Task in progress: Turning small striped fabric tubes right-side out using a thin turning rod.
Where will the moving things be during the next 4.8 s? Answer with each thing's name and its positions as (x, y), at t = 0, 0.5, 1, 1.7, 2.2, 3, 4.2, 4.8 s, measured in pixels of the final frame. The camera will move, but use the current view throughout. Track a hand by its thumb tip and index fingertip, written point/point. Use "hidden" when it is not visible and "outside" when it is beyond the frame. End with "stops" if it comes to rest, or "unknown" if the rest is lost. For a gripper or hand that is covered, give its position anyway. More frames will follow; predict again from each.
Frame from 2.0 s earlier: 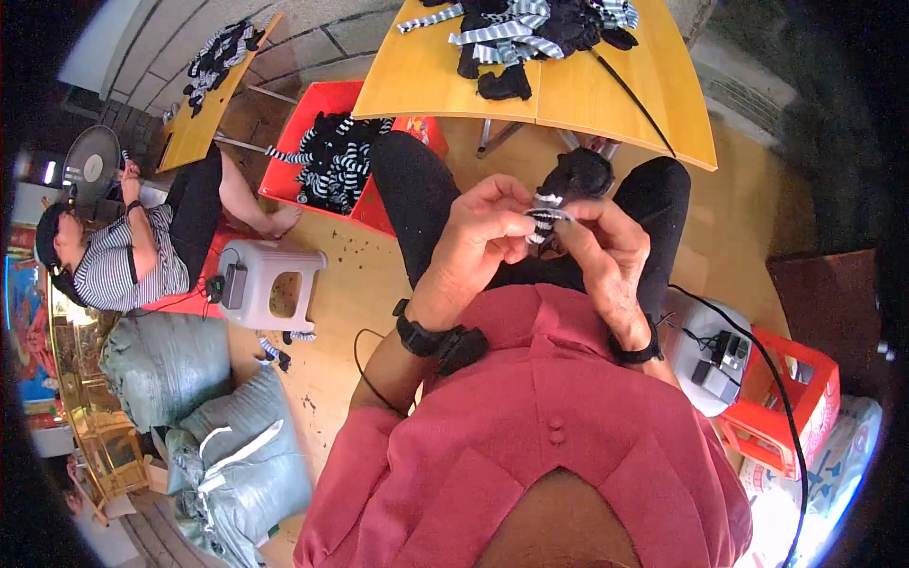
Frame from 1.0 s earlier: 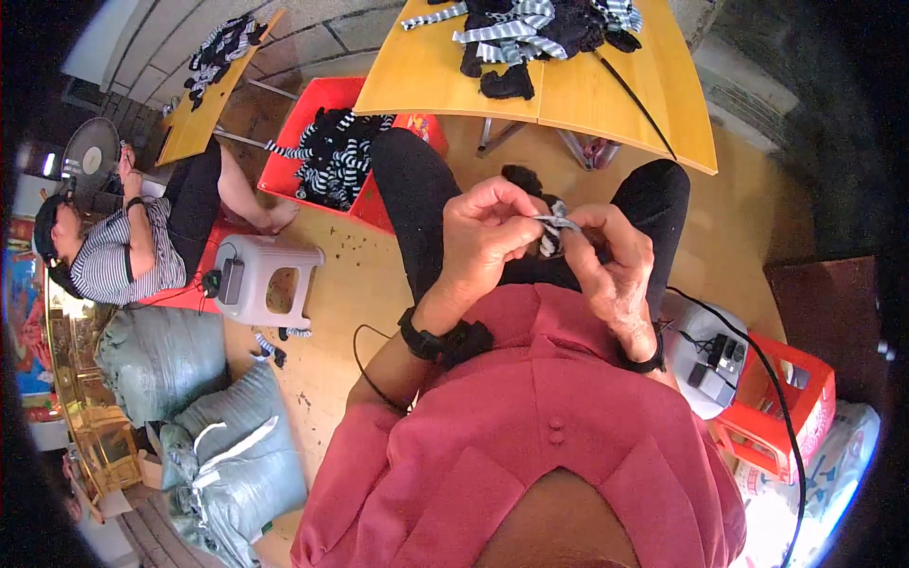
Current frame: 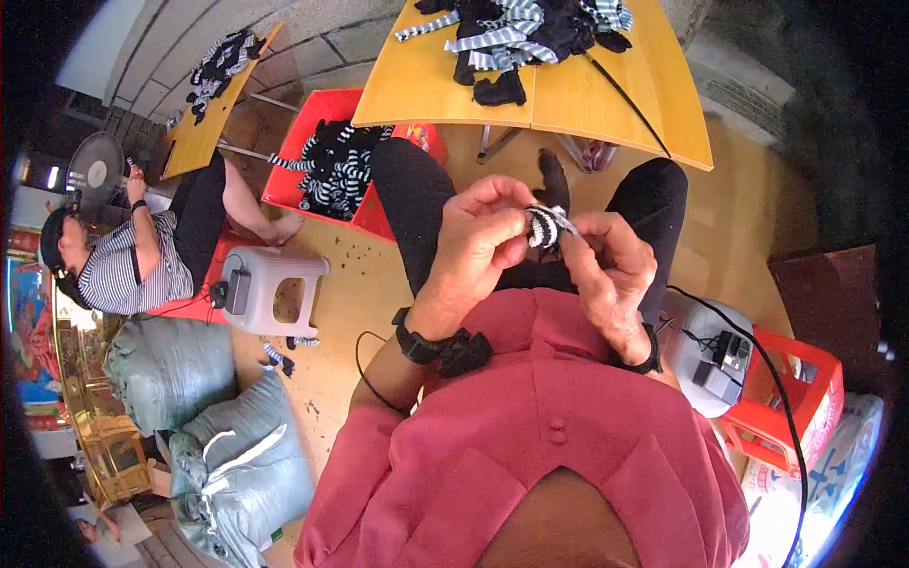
black and white striped fabric tube: (547, 224) (548, 237) (567, 228) (558, 233) (566, 243) (540, 237) (536, 247) (521, 260)
left hand: (526, 216)/(525, 200) (529, 223)/(524, 197) (545, 218)/(524, 175) (540, 221)/(545, 200) (539, 254)/(538, 218) (519, 224)/(514, 200) (522, 210)/(517, 185) (514, 202)/(509, 176)
right hand: (571, 234)/(576, 230) (584, 240)/(586, 234) (580, 227)/(580, 221) (586, 226)/(583, 215) (588, 209)/(585, 200) (552, 210)/(555, 205) (583, 197)/(575, 208) (557, 224)/(557, 235)

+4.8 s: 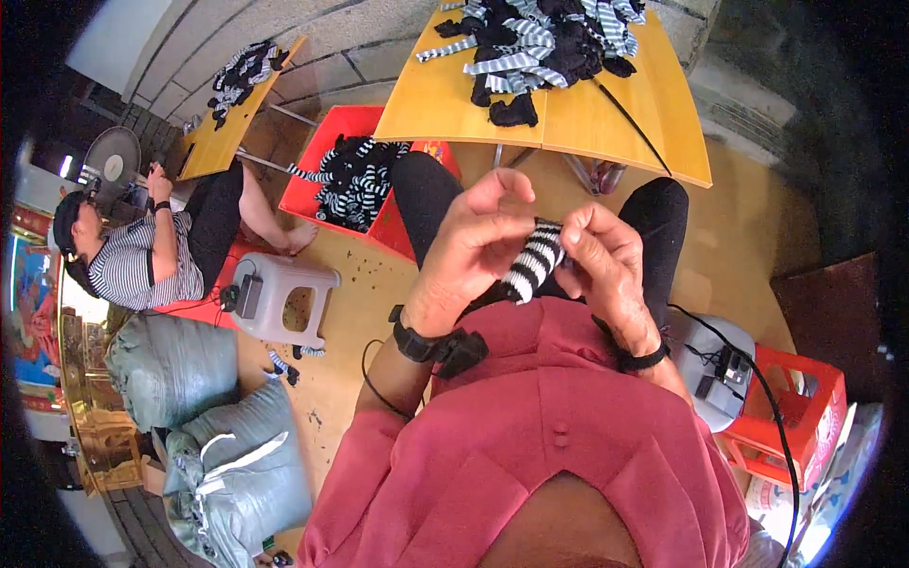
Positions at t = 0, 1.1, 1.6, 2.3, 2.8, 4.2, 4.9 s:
black and white striped fabric tube: (533, 261) (520, 213) (534, 218) (484, 202) (468, 178) (474, 205) (423, 200)
thin black turning rod: (635, 126) (635, 126) (635, 126) (625, 116) (642, 128) (561, 257) (553, 255)
left hand: (527, 209)/(523, 186) (533, 197)/(523, 204) (521, 179)/(525, 196) (472, 158)/(487, 171) (429, 141)/(456, 149) (460, 141)/(484, 171) (378, 138)/(436, 175)
right hand: (565, 229)/(565, 239) (553, 242)/(545, 221) (555, 240)/(570, 230) (635, 140)/(638, 130) (658, 147)/(663, 148) (576, 285)/(578, 275) (572, 282)/(572, 277)

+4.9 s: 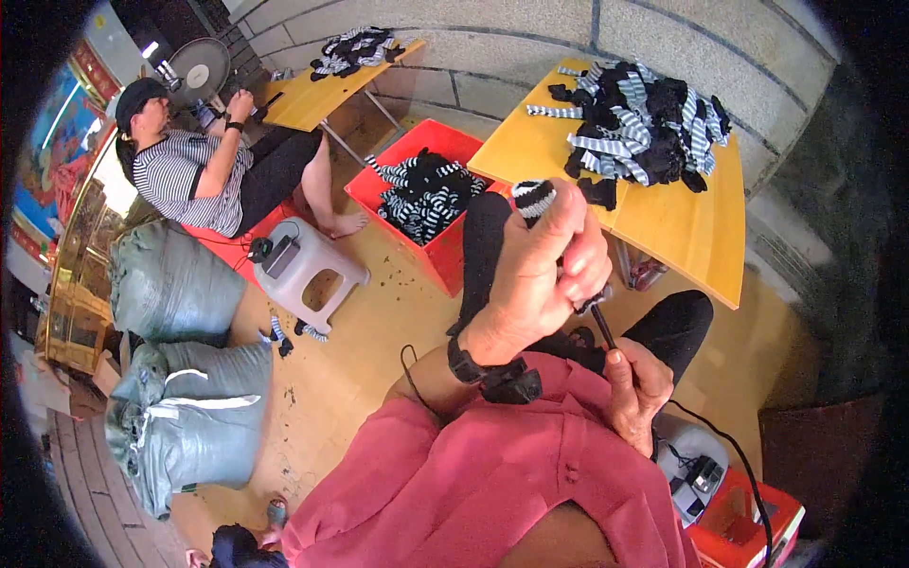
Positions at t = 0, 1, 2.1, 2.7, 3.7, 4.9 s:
black and white striped fabric tube: (558, 243) (546, 263) (544, 263) (564, 299) (555, 295) (631, 291)
thin black turning rod: (601, 324) (599, 333) (598, 331) (603, 360) (609, 353) hidden
left hand: (547, 183)/(571, 228) (541, 215)/(565, 242) (520, 198)/(553, 228) (587, 273)/(572, 308) (528, 239)/(550, 278) (640, 249)/(632, 292)
right hand: (613, 349)/(612, 346) (616, 353)/(616, 352) (609, 355)/(612, 351) (606, 356)/(607, 353) (612, 363)/(617, 361) (636, 371)/(637, 370)

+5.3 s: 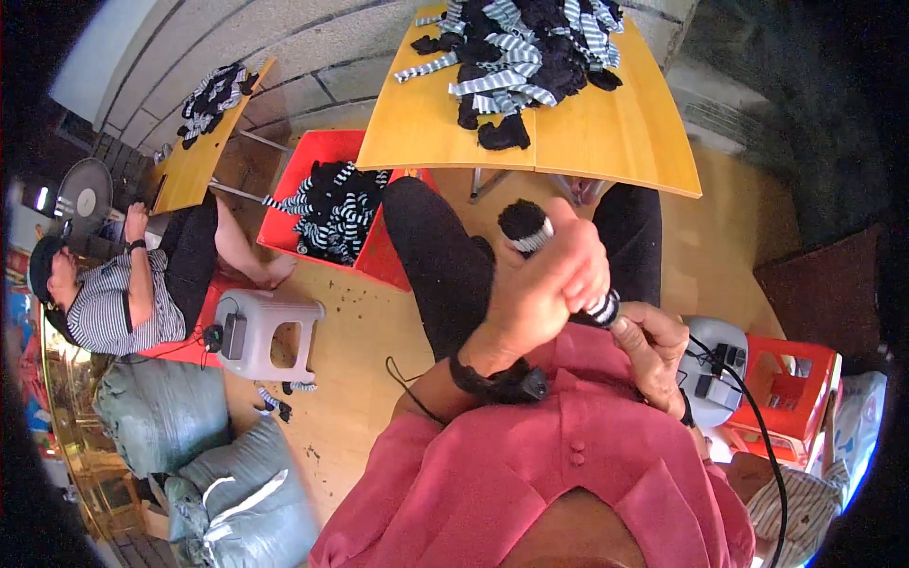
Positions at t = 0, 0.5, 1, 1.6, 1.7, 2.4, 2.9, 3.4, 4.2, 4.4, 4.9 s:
black and white striped fabric tube: (562, 264) (555, 261) (603, 275) (579, 244) (599, 255) (634, 237) (598, 234) (620, 216) (588, 236) (607, 243) (602, 259)
left hand: (573, 231)/(573, 254) (542, 191)/(555, 259) (648, 255)/(629, 304) (506, 135)/(545, 162) (552, 152)/(581, 183) (631, 219)/(635, 173) (574, 169)/(579, 159) (573, 191)/(556, 159) (572, 186)/(592, 179) (629, 237)/(637, 242) (573, 201)/(602, 201)
right hand: (612, 322)/(611, 322) (624, 326)/(626, 321) (623, 325)/(623, 327) (624, 339)/(619, 323) (633, 326)/(636, 311) (657, 319)/(645, 283) (634, 333)/(634, 300) (635, 324)/(629, 308) (632, 328)/(628, 312) (628, 319)/(622, 302) (622, 320)/(617, 308)

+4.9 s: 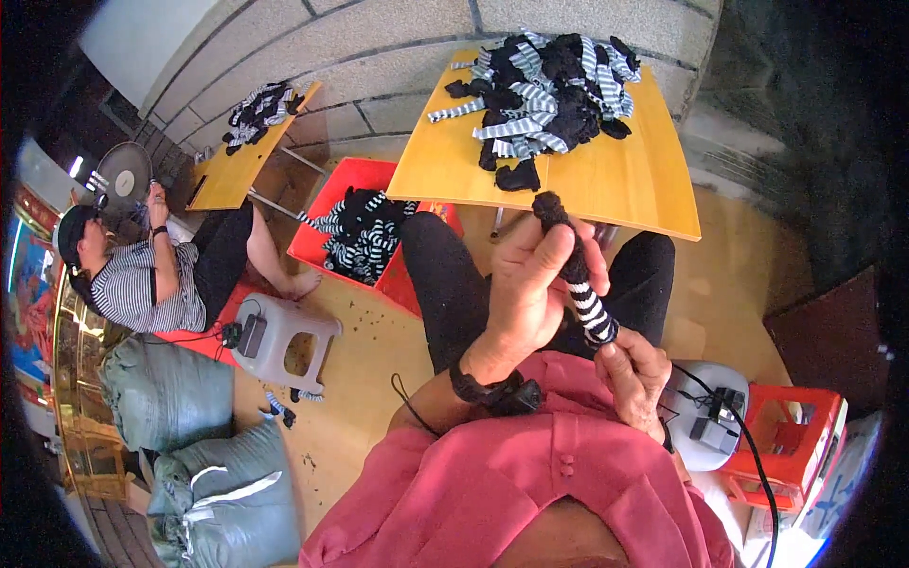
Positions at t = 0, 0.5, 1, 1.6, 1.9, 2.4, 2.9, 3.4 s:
black and white striped fabric tube: (577, 278) (553, 287) (534, 262) (537, 253) (542, 251) (547, 246) (591, 279) (569, 283)
left hand: (554, 229)/(581, 231) (490, 199)/(511, 186) (481, 188)/(493, 189) (516, 231)/(507, 189) (504, 229)/(519, 203) (530, 246)/(502, 217) (585, 294)/(558, 264) (529, 225)/(555, 215)
right hand: (608, 347)/(603, 335) (603, 353)/(594, 348) (606, 356)/(596, 353) (604, 362)/(595, 355) (602, 359)/(600, 350) (607, 355)/(602, 346) (616, 345)/(615, 334) (611, 340)/(611, 328)

